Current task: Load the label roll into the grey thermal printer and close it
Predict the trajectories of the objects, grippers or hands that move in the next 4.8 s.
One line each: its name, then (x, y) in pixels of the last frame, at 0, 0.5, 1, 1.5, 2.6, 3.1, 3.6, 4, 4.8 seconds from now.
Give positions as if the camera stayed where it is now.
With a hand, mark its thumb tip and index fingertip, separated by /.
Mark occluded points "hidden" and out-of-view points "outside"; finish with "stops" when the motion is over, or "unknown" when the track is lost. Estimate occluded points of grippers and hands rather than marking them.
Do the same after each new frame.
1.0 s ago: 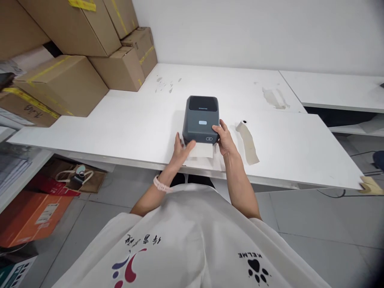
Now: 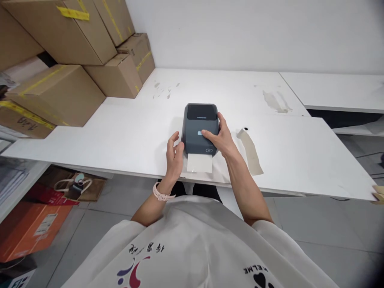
grey thermal printer with hinged lid: (200, 129) (201, 127) (201, 105) (204, 99) stops
large white label roll: (200, 122) (200, 122) (200, 122) (200, 122) (231, 108) stops
small narrow label roll: (243, 132) (243, 132) (243, 132) (243, 132) (243, 132) (241, 133) (200, 121) (198, 124) (198, 127)
left hand: (181, 142)/(179, 134) (187, 145)/(181, 132) (184, 112)/(182, 99) (190, 130)/(187, 112) (189, 130)/(190, 111) (189, 129)/(190, 110) (190, 129)/(188, 112) stops
right hand: (201, 131)/(217, 111) (216, 138)/(220, 128) (221, 107)/(229, 86) (200, 86)/(198, 79) (227, 113)/(232, 96) (241, 135)/(236, 134) (199, 121)/(196, 119) (201, 143)/(195, 133) (195, 156)/(194, 144)

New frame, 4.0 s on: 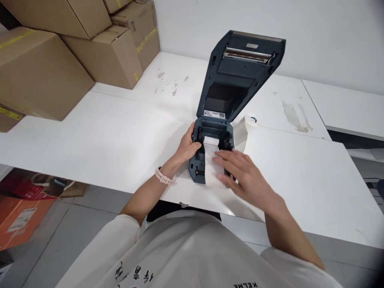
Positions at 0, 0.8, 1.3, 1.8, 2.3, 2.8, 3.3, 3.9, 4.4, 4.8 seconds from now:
grey thermal printer with hinged lid: (220, 110) (220, 111) (219, 111) (218, 111) (219, 111) (220, 112) (223, 131) (216, 150) stops
left hand: (200, 146)/(200, 120) (203, 145)/(197, 121) (205, 145)/(197, 120) (205, 146)/(197, 120) (206, 145)/(197, 119) (197, 129)/(199, 121) (182, 119)/(192, 119) (208, 157)/(199, 134) (213, 188)/(210, 208) (215, 193)/(209, 208)
right hand: (217, 175)/(209, 159) (206, 189)/(205, 171) (208, 184)/(208, 172) (209, 183)/(207, 172) (206, 185)/(208, 172) (281, 130)/(291, 91) (319, 102)/(251, 104) (234, 170)/(224, 155) (233, 170)/(224, 159) (222, 170)/(218, 162)

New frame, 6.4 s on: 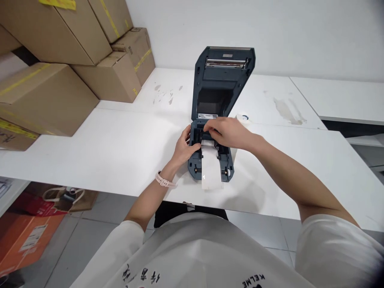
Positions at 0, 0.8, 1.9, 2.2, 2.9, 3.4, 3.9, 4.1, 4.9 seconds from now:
grey thermal printer with hinged lid: (214, 114) (213, 113) (213, 113) (214, 112) (210, 113) (211, 114) (211, 114) (213, 112) (212, 148)
large white label roll: (243, 120) (243, 120) (224, 131) (218, 135) (209, 139) stops
small narrow label roll: (208, 143) (263, 156) (250, 146) stops
left hand: (201, 144)/(191, 124) (196, 145)/(187, 121) (195, 144)/(189, 121) (195, 145)/(189, 121) (193, 145)/(190, 123) (193, 145)/(193, 124) (194, 144)/(193, 126) (195, 136)/(190, 124) (206, 151)/(193, 129)
right hand: (212, 130)/(205, 131) (260, 164)/(251, 156) unknown

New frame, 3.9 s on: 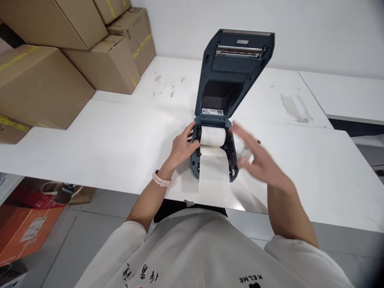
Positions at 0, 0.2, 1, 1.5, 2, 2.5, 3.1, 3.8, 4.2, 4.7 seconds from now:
grey thermal printer with hinged lid: (217, 109) (219, 107) (217, 145) (218, 149) (219, 148) (220, 147) (227, 144) (217, 108) stops
large white label roll: (213, 136) (213, 136) (213, 136) (213, 136) (213, 136) (213, 136) (213, 136) (213, 136) (213, 136) (275, 101)
left hand: (197, 141)/(197, 121) (200, 132)/(193, 119) (211, 149)/(197, 124) (193, 174)/(194, 177) (222, 195)/(216, 211) (206, 175)/(191, 150) (204, 167)/(197, 137) (198, 143)/(196, 121) (199, 142)/(190, 119) (199, 141)/(191, 120)
right hand: (231, 161)/(229, 128) (289, 58)/(282, 35) (235, 162)/(227, 141) (237, 161)/(223, 146) (238, 162)/(219, 154) (225, 174)/(231, 151) (251, 178)/(258, 142) (236, 75)/(245, 49) (207, 148)/(200, 128) (266, 113)/(272, 88)

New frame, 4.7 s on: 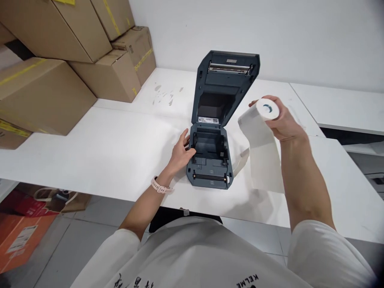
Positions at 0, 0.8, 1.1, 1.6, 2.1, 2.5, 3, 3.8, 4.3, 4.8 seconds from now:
grey thermal printer with hinged lid: (214, 117) (213, 117) (213, 118) (212, 117) (212, 117) (211, 117) (211, 117) (215, 118) (213, 153) (212, 153)
large white label roll: (265, 113) (240, 123) stops
small narrow label roll: hidden (251, 153) (223, 139) (205, 147) (206, 148) (205, 148) (206, 149) stops
left hand: (195, 149)/(187, 128) (195, 149)/(188, 128) (196, 149)/(188, 128) (195, 150)/(189, 129) (195, 151)/(190, 129) (198, 150)/(193, 129) (202, 150)/(193, 129) (187, 134)/(192, 129) (190, 138)/(184, 121) (204, 161)/(193, 139)
right hand: (257, 123)/(262, 100) (250, 158)/(245, 152) (221, 148)/(213, 133) (211, 172)/(201, 157) (211, 183)/(204, 181) (210, 187)/(210, 185) (210, 190)/(212, 188) (286, 71)/(271, 54) (239, 167)/(224, 155) (226, 169)/(215, 160)

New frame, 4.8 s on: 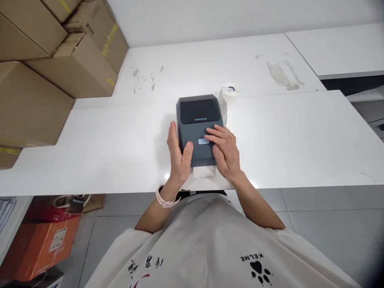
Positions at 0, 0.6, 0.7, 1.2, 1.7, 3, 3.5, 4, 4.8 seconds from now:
grey thermal printer with hinged lid: (200, 131) (200, 131) (200, 131) (200, 132) (197, 100) (196, 93) stops
large white label roll: (229, 93) (229, 93) (229, 93) (229, 93) (229, 93) (229, 93) (229, 93) (217, 104) (196, 126)
small narrow label roll: (197, 130) (197, 130) (197, 130) (197, 130) (197, 130) (247, 116) (235, 123) stops
left hand: (191, 141)/(177, 121) (206, 165)/(201, 184) (204, 168)/(200, 187) (155, 98)/(167, 115) (188, 124)/(177, 110) (186, 130)/(163, 103) (186, 130)/(166, 103) (184, 131)/(167, 104) (183, 132)/(168, 104)
right hand: (215, 145)/(203, 137) (215, 146)/(204, 138) (212, 148)/(202, 141) (210, 163)/(212, 136) outside (243, 125)/(241, 116) (232, 109)/(233, 87) unknown

